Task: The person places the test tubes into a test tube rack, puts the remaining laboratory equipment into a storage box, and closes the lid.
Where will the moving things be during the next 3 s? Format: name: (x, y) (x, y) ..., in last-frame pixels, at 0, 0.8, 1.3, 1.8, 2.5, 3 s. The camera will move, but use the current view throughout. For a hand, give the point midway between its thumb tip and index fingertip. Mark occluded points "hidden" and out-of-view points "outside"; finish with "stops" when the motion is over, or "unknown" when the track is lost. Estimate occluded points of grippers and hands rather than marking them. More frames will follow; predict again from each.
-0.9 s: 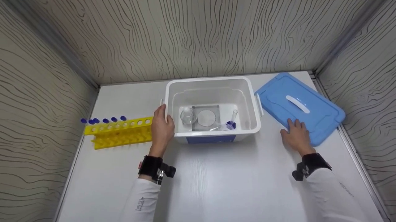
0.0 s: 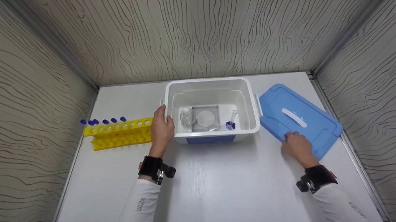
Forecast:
blue plastic lid with white handle: (297, 120) (297, 123) (298, 123) (297, 123) (300, 125) (309, 114)
right hand: (290, 144) (297, 123) (295, 124) (294, 126) (299, 130) (310, 117)

